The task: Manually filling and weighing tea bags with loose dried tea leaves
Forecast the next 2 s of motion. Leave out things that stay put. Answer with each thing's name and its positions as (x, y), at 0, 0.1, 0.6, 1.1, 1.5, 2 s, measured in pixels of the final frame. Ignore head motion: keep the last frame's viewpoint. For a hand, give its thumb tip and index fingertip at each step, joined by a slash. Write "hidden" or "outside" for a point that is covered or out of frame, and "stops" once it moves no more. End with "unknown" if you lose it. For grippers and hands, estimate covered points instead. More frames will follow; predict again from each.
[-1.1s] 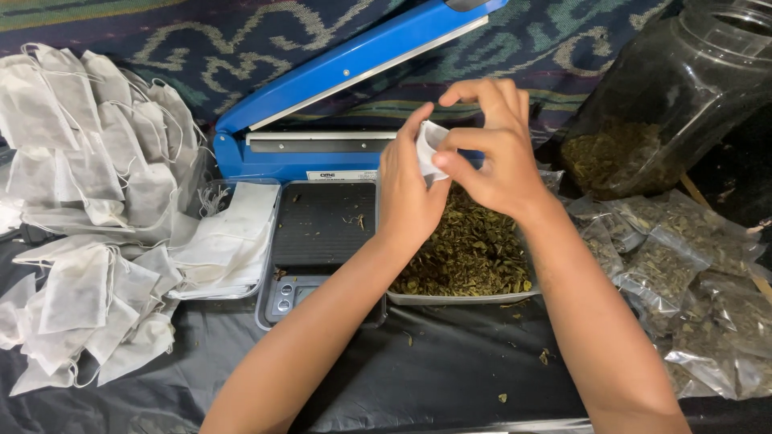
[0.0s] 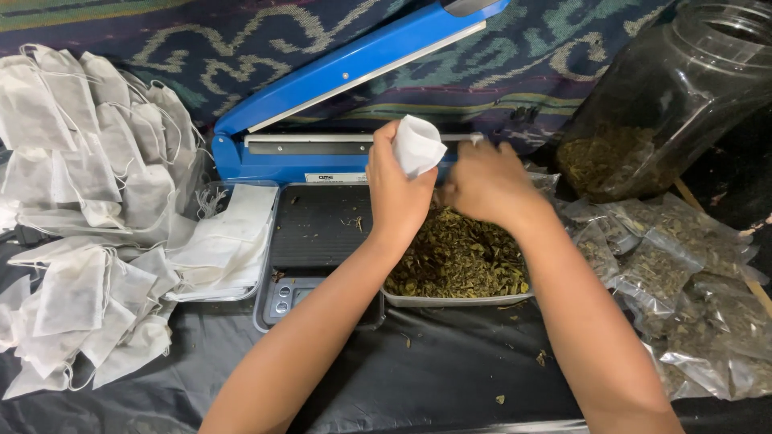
white tea bag: (417, 147) (420, 149) (429, 154) (441, 165) (444, 174) (446, 172)
pinch of dried tea leaves: hidden hidden hidden (479, 191) (478, 161) (465, 167)
left hand: (431, 169)/(402, 126) (434, 169)/(405, 127) (435, 166)/(429, 139) (424, 182)/(439, 160) (427, 191)/(444, 170) (439, 186)/(440, 165)
right hand: (442, 200)/(457, 195) (446, 235)/(467, 206) (452, 270)/(450, 244) (467, 207)/(472, 193) (475, 179)/(472, 160) (465, 169)/(469, 138)

